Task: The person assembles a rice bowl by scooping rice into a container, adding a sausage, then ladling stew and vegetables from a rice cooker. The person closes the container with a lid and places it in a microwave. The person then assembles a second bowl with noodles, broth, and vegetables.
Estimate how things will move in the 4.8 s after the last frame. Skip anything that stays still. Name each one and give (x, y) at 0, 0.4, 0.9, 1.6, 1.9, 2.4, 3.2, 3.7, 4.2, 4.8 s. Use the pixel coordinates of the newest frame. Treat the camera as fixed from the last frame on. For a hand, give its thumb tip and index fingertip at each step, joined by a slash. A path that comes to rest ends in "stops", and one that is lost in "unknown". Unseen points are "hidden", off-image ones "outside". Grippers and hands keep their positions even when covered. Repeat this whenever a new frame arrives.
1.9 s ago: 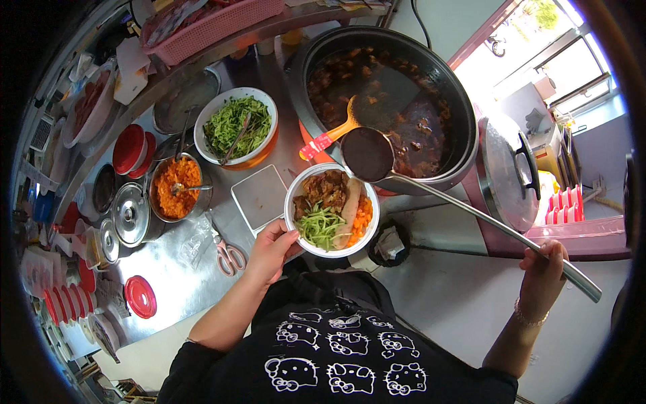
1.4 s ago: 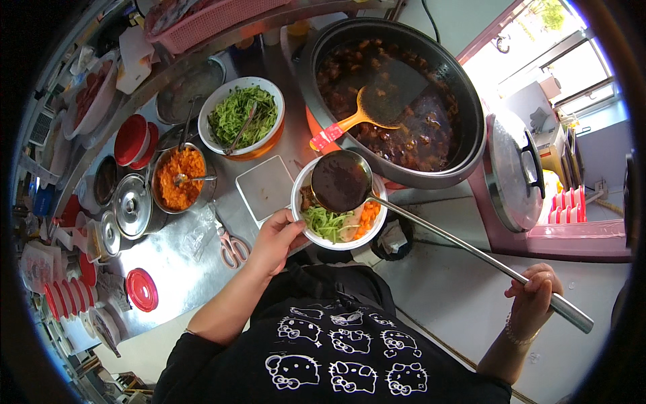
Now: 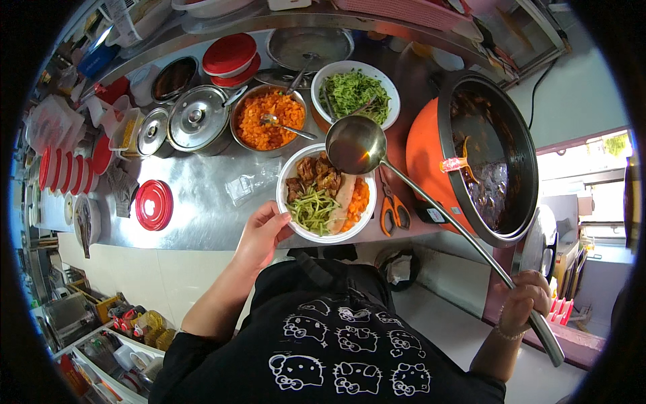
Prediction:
white bowl of meat, sausage and vegetables: (326, 194) (322, 183) (324, 173) (329, 167) (326, 163) (338, 167) (362, 163) (375, 170) (379, 166) (386, 167)
long steel ladle: (444, 214) (438, 216) (441, 226) (456, 213) (444, 233) (427, 238) (482, 214) (526, 217) (536, 227) (528, 214)
left hand: (286, 214)/(285, 218) (284, 203)/(286, 206) (286, 194)/(287, 197) (289, 189)/(289, 194) (289, 186)/(289, 189) (301, 187)/(299, 193) (321, 182)/(321, 185) (331, 186)/(332, 188) (336, 182)/(339, 186) (348, 182)/(345, 186)
right hand: (525, 303)/(513, 292) (526, 309)/(515, 300) (521, 321)/(514, 311) (504, 324)/(508, 307) (508, 341)/(508, 330) (483, 359)/(488, 339) (546, 296)/(544, 300) (531, 256)/(526, 258) (556, 266)/(544, 266) (569, 290)/(562, 294)

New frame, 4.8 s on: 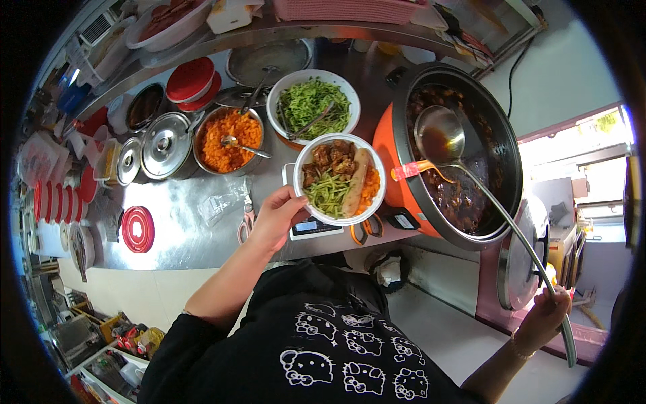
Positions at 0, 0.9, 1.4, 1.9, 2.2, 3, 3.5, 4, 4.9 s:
white bowl of meat, sausage and vegetables: (339, 179) (311, 181) (282, 198) (208, 235) (183, 230) (176, 226) hidden hidden hidden
long steel ladle: (505, 215) (385, 264) (516, 206) (479, 200) (471, 203) stops
red round plastic lid: (137, 229) (137, 229) (137, 229) (137, 229) (137, 229) (125, 223) (175, 226) (186, 224) (183, 218)
left hand: (303, 198)/(301, 203) (278, 202)/(273, 208) (250, 226)/(253, 224) (203, 262)/(204, 261) (182, 253)/(183, 251) (125, 249)/(123, 246) (161, 242)/(165, 236) (180, 249)/(183, 250) (173, 239)/(178, 239)
right hand: (558, 294)/(551, 298) (437, 368)/(444, 371) (539, 271)/(538, 265) (481, 224)/(482, 216) (479, 225)/(490, 213) (210, 247)/(208, 242) (195, 230)/(200, 224) (213, 230)/(217, 234) (203, 218)/(204, 218)

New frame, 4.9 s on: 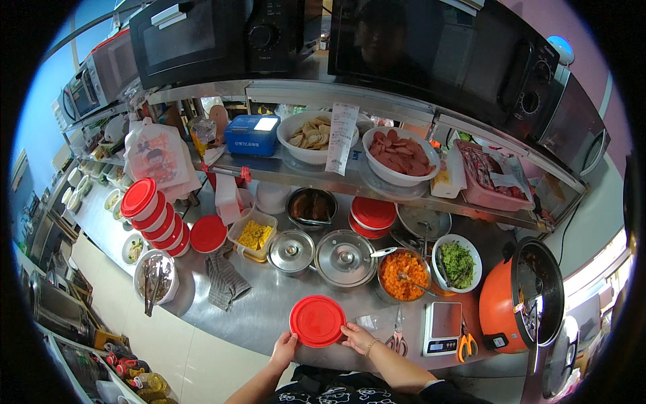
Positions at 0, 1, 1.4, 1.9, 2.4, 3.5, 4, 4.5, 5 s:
white bowl of meat, sausage and vegetables: hidden hidden hidden (449, 64) (429, 54) hidden hidden hidden hidden
red round plastic lid: (317, 320) (453, 320) (483, 278) (453, 47) (430, 42) hidden hidden hidden hidden
black microwave door: (429, 53) (387, 36) (398, 40) (223, 67) (348, 62) (416, 36) stops
left hand: (295, 334)/(299, 336) (511, 96)/(501, 74) (528, 107)/(520, 90) (339, 370)/(159, 139) (408, 319)/(357, 245) (373, 354)/(392, 345) unknown
right hand: (341, 327)/(336, 326) (467, 342)/(464, 339) (501, 302)/(496, 299) (483, 71)/(471, 67) (477, 58)/(467, 65) (526, 106)/(513, 107) (289, 300)/(287, 300) (170, 356)/(170, 356) (160, 348)/(161, 349)

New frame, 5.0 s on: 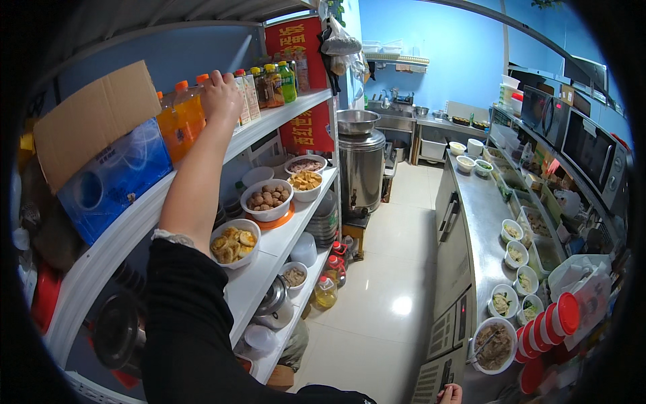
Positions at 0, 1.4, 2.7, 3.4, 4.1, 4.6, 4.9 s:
small white carton: (228, 104) (426, 394) hidden hidden hidden hidden hidden
left hand: (237, 92)/(227, 78) outside/(449, 384) (436, 315)/(439, 315) unknown
right hand: (445, 389)/(443, 387) outside/(456, 394) (405, 357)/(397, 353) (396, 228)/(397, 228) (451, 183)/(448, 182) (470, 192)/(470, 194) (464, 181)/(466, 185)

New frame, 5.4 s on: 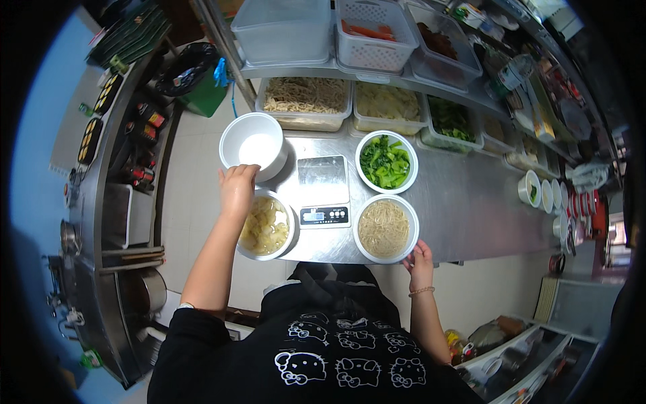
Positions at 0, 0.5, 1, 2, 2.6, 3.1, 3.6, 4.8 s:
white plastic bowl: (251, 142) (308, 160) (321, 171) stops
left hand: (252, 178)/(256, 168) (295, 202)/(300, 196) (306, 214)/(309, 195) (243, 273)/(241, 273) (248, 298)/(245, 297) (256, 300)/(251, 297) (259, 299)/(255, 296) (262, 305)/(258, 303)
right hand: (417, 249)/(416, 242) (430, 252)/(431, 239) (424, 234)/(421, 225) (268, 241)/(252, 225) (285, 107)/(282, 89) (315, 97)/(321, 83) (323, 89)/(330, 83) (325, 77)/(329, 64)

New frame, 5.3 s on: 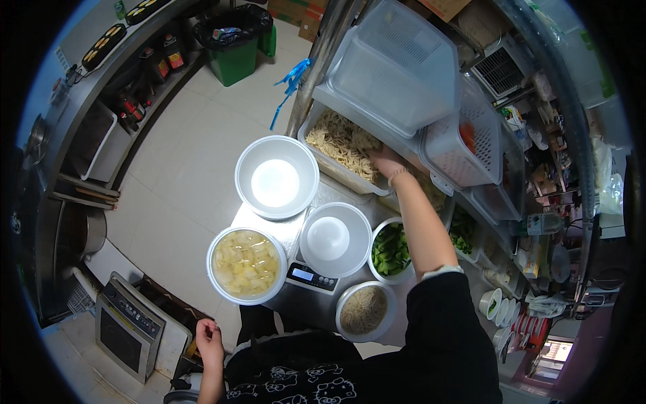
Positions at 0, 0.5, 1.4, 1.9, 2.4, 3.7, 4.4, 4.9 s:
handful of noodles: hidden (366, 156) (359, 222) (329, 235) (329, 235) (329, 235) hidden hidden
handful of noodles: hidden hidden hidden hidden hidden (396, 174) (329, 239) (329, 239)
left hand: (217, 329)/(214, 326) (215, 321)/(212, 317) (218, 314)/(215, 311) (216, 318)/(213, 315) (212, 331)/(210, 328) (218, 318)/(215, 314) stops
right hand: (372, 147)/(383, 132) (370, 141)/(382, 132) (377, 217)/(369, 204) (382, 161)/(381, 155) (371, 142)/(383, 133) (408, 179)/(409, 171) (364, 244)/(356, 234) (337, 245)/(333, 235)

